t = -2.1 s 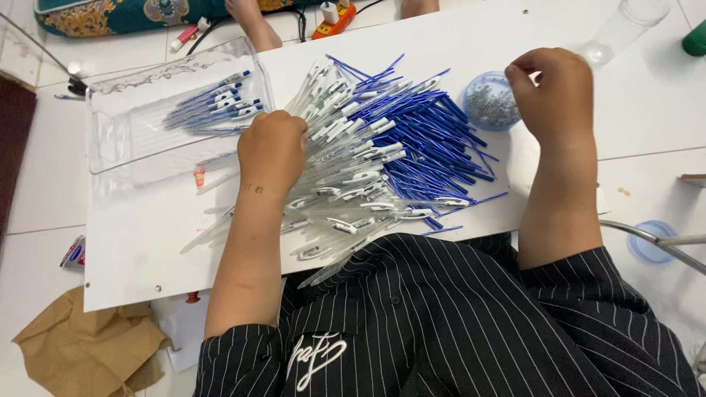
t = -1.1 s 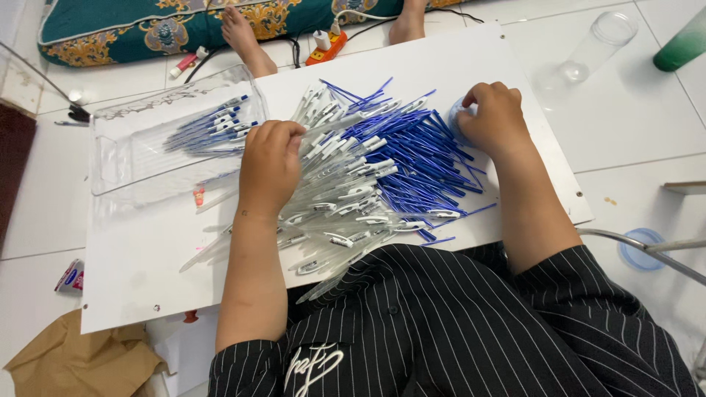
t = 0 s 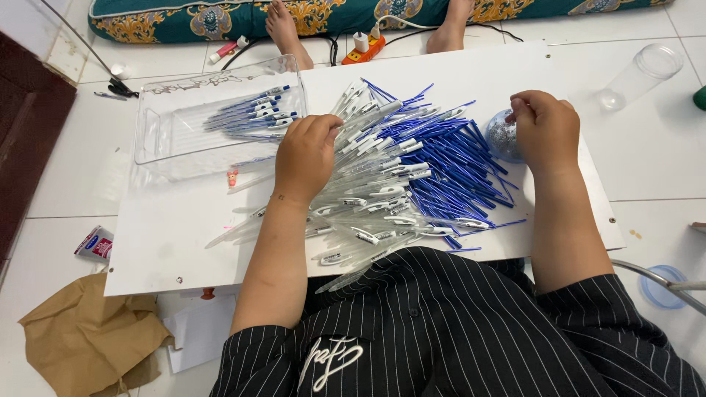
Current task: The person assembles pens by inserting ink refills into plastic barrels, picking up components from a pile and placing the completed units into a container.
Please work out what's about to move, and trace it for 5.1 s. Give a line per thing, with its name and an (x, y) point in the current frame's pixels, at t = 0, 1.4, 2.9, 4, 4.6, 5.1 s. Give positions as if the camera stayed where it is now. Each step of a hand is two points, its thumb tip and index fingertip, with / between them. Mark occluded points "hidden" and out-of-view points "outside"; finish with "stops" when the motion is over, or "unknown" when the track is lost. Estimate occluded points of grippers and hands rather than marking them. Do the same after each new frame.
clear pen barrel with white clip: (357, 120) (362, 126) (364, 127) (377, 126) (370, 126) (359, 115)
small metal spring: hidden hidden (504, 138) (439, 110) (419, 109) hidden
left hand: (334, 129)/(340, 123) (335, 133)/(342, 129) (337, 135)/(344, 132) (345, 136)/(356, 130) (340, 134)/(353, 133) (329, 126)/(343, 129)
right hand: (518, 103)/(513, 100) (513, 103)/(520, 110) (506, 139)/(513, 142) (446, 113)/(443, 112) (423, 112)/(418, 110) (444, 122)/(438, 110)

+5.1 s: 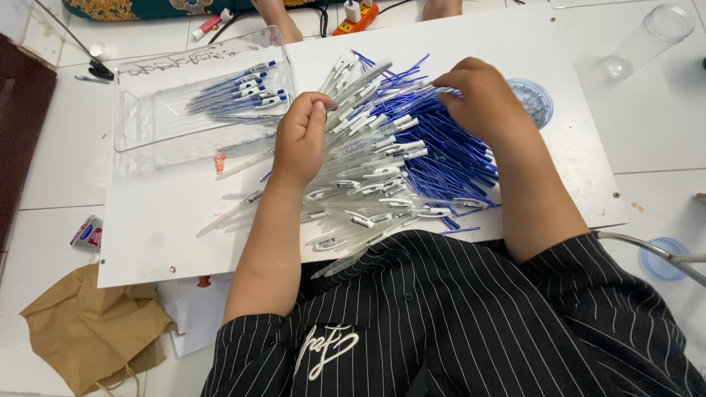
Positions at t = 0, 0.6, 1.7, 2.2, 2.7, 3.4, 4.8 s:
clear pen barrel with white clip: (350, 90) (356, 97) (357, 97) (356, 97) (368, 109) (267, 61) (367, 101)
thin blue ink refill: hidden (417, 92) (431, 74) (431, 70) (382, 98) (269, 67) (360, 103)
left hand: (318, 104)/(334, 107) (324, 107)/(339, 108) (325, 108)/(339, 111) (323, 109)/(337, 115) (339, 117)/(352, 119) (269, 92)/(287, 86) (335, 110)/(344, 112)
right hand: (441, 95)/(434, 83) (435, 98)/(433, 97) (475, 65)/(467, 65) (483, 56)/(474, 62) (417, 94)/(403, 83) (474, 73)/(474, 68) (444, 84)/(436, 79)

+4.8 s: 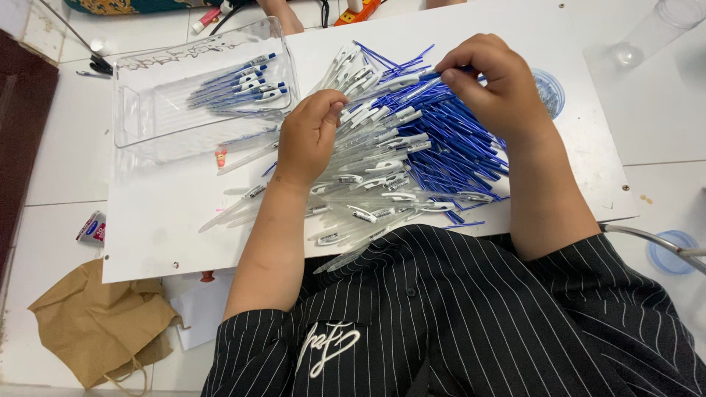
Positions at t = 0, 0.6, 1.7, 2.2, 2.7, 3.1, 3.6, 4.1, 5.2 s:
clear pen barrel with white clip: (368, 94) (374, 102) (373, 99) (376, 101) (380, 103) (378, 102) (233, 67) stops
thin blue ink refill: (362, 96) (367, 104) (366, 102) (370, 104) (373, 105) (371, 105) (229, 71) (229, 74) hidden
dark blue pen plunger: (431, 75) (428, 87) (429, 78) (430, 82) (433, 84) (433, 82) (264, 39) (270, 56) (273, 55)
left hand: (336, 103)/(345, 105) (342, 112)/(352, 111) (348, 112)/(355, 112) (351, 115)/(357, 113) (354, 121)/(362, 112) (352, 117)/(359, 111) (208, 88)/(216, 82) (228, 98)/(233, 92) (331, 116)/(328, 118)
right hand: (447, 74)/(440, 70) (428, 88)/(430, 84) (436, 82)/(424, 77) (433, 79)/(424, 110) (434, 77)/(427, 121) (433, 73)/(427, 121) (479, 33)/(464, 58) (479, 43)/(478, 57) (513, 75)/(523, 75)

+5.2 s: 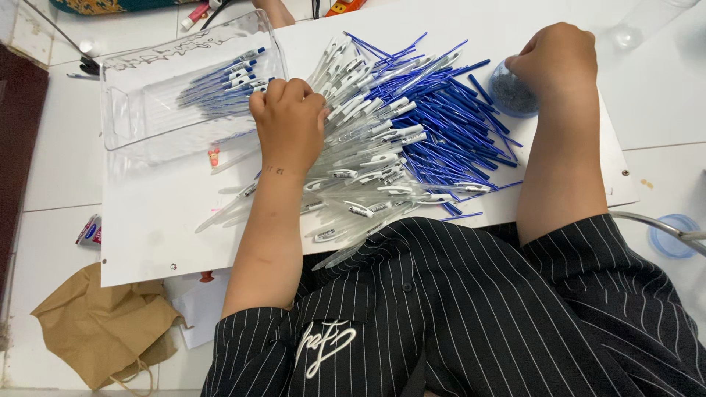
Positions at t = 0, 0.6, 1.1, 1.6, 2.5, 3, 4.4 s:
clear pen barrel with white clip: (329, 97) (337, 79) (341, 80) (355, 93) (328, 80) (332, 75) (346, 89)
thin blue ink refill: hidden hidden hidden hidden hidden (401, 78) (437, 41)
small metal spring: hidden hidden (503, 35) (423, 74) hidden hidden hidden
left hand: (323, 112)/(320, 114) (315, 93)/(320, 94) (319, 91)/(321, 92) (335, 102)/(334, 99) (324, 97)/(327, 88) (323, 94)/(322, 87) (332, 104)/(335, 96)
right hand: (509, 62)/(519, 62) (525, 63)/(535, 71) (520, 41)/(511, 54) (432, 81)/(428, 75) (427, 65)/(424, 52) (417, 83)/(410, 76) (495, 7)/(489, 11)

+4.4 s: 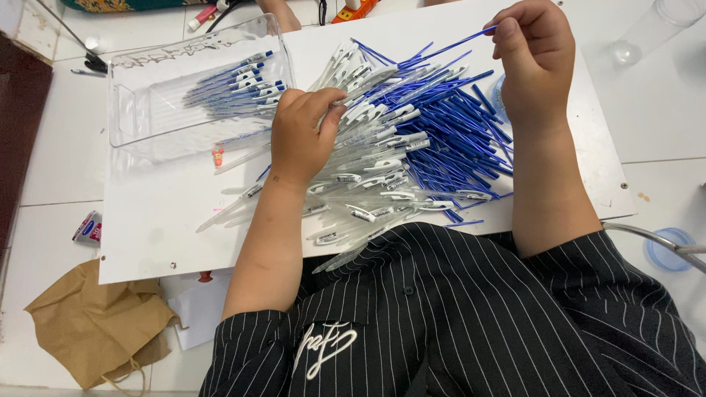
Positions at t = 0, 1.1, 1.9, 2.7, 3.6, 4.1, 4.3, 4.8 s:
clear pen barrel with white clip: (354, 93) (358, 94) (353, 92) (346, 92) (334, 71) (343, 87) (356, 91) (362, 97)
thin blue ink refill: (447, 49) (407, 91) (429, 72) (414, 64) (333, 76) (339, 88) (350, 94) (356, 99)
dark blue pen plunger: hidden hidden hidden hidden (476, 78) (482, 69) (452, 52) (420, 77)
left hand: (340, 107)/(344, 99) (343, 111)/(346, 100) (339, 104)/(345, 97) (332, 105)/(336, 97) (331, 99)/(326, 90) (328, 98)/(332, 93) (338, 103)/(343, 97) (342, 107)/(348, 99)
right hand: (505, 17)/(499, 21) (437, 96)/(433, 90) (476, 64)/(464, 60) (459, 63)/(448, 57) (492, 62)/(485, 44) (501, 67)/(490, 68) (469, 57)/(461, 52) (438, 76)/(433, 73)

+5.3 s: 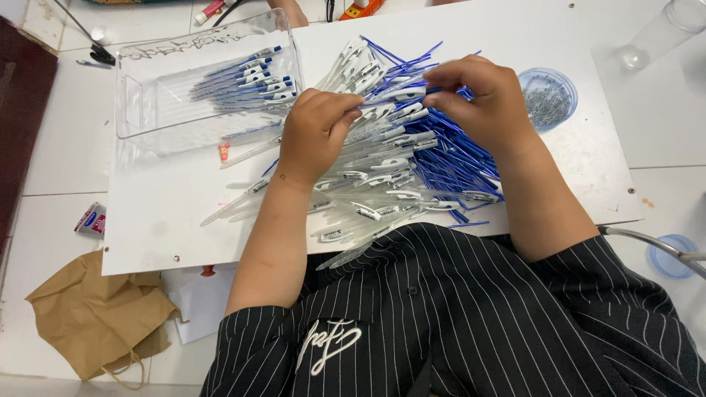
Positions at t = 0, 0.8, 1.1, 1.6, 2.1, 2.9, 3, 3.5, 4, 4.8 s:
clear pen barrel with white clip: (377, 100) (332, 62) (240, 65) stops
clear pen barrel with white clip: hidden hidden hidden (344, 107) (348, 101) (350, 102) (353, 105) (368, 113) stops
thin blue ink refill: (372, 103) (269, 77) (234, 68) hidden hidden hidden hidden hidden hidden hidden
dark blue pen plunger: (432, 90) (314, 59) (275, 49) stops
small metal spring: hidden hidden hidden hidden hidden (526, 62) (524, 50) (390, 119) (400, 105) (401, 105)
left hand: (358, 110)/(362, 104) (307, 81)/(318, 68) (236, 86)/(227, 67) (341, 120)/(345, 117) (343, 104)/(346, 101) (348, 107)/(348, 102) (352, 110)/(352, 103) (371, 123)/(374, 104) stops
right hand: (427, 98)/(426, 78) (451, 57)/(440, 53) (483, 41)/(476, 50) (546, 44)/(544, 49) (532, 87)/(527, 85) (529, 65)/(539, 74) (529, 53)/(541, 68) (400, 122)/(391, 118) (413, 106)/(405, 101) (412, 106)/(406, 100)

